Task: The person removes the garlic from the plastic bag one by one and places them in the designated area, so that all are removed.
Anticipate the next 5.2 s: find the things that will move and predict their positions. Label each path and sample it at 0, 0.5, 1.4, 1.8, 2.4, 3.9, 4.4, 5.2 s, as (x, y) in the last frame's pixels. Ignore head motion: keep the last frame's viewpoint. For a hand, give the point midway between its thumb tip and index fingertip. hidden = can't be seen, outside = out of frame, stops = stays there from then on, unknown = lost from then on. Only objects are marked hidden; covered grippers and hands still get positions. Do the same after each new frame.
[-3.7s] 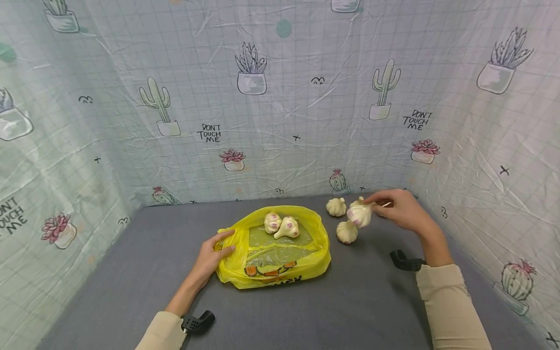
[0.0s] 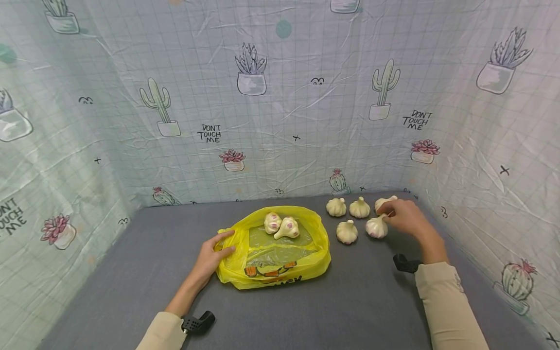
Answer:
right hand: (379, 216) (376, 218) (375, 219) (376, 219) (375, 219) (374, 217) (369, 215) (358, 215)

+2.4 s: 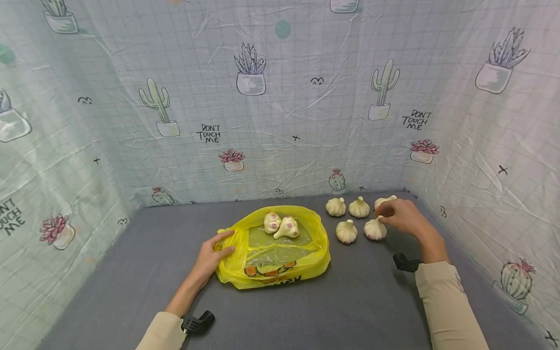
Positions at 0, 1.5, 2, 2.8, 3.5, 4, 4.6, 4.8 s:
right hand: (375, 218) (374, 216) (369, 215) (357, 215) (348, 214) (337, 215) (310, 216) (297, 218)

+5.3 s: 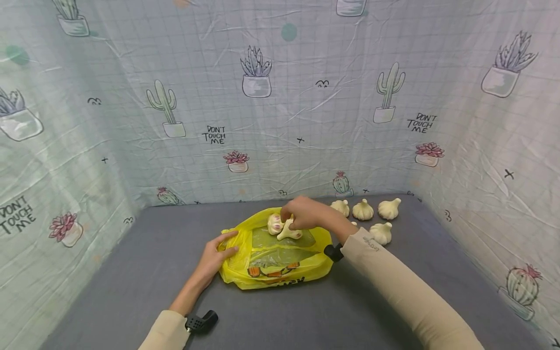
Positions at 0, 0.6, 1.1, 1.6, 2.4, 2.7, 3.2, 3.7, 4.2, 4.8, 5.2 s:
white garlic bulb with long stem: (291, 229) (291, 232) (291, 237) (289, 239) (289, 241) (290, 243) (289, 243) (285, 237) (285, 233) (290, 229) (297, 225)
right hand: (284, 225) (284, 230) (283, 235) (283, 237) (284, 239) (283, 242) (282, 245) (279, 242) (277, 236) (281, 231) (289, 226)

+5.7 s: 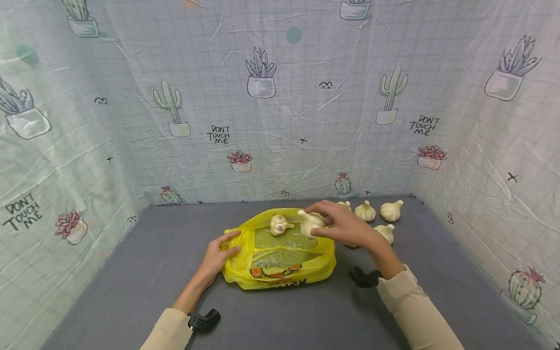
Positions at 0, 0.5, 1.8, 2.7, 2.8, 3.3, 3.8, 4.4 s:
white garlic bulb with long stem: (312, 225) (322, 224) (349, 217) (358, 217) (360, 216) (368, 213) (371, 212) (380, 210)
right hand: (305, 224) (317, 223) (341, 211) (353, 210) (355, 209) (364, 206) (368, 205) (378, 203)

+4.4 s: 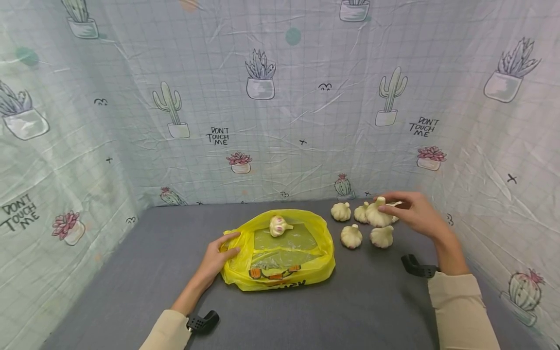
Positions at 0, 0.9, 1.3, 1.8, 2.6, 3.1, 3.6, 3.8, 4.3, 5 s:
white garlic bulb with long stem: (379, 213) (389, 212) (393, 211) (400, 210) (403, 212) (406, 213) (409, 215) (409, 217) (409, 222) (407, 228)
right hand: (377, 206) (389, 204) (395, 202) (400, 202) (404, 203) (405, 204) (408, 207) (408, 208) (407, 214) (405, 220)

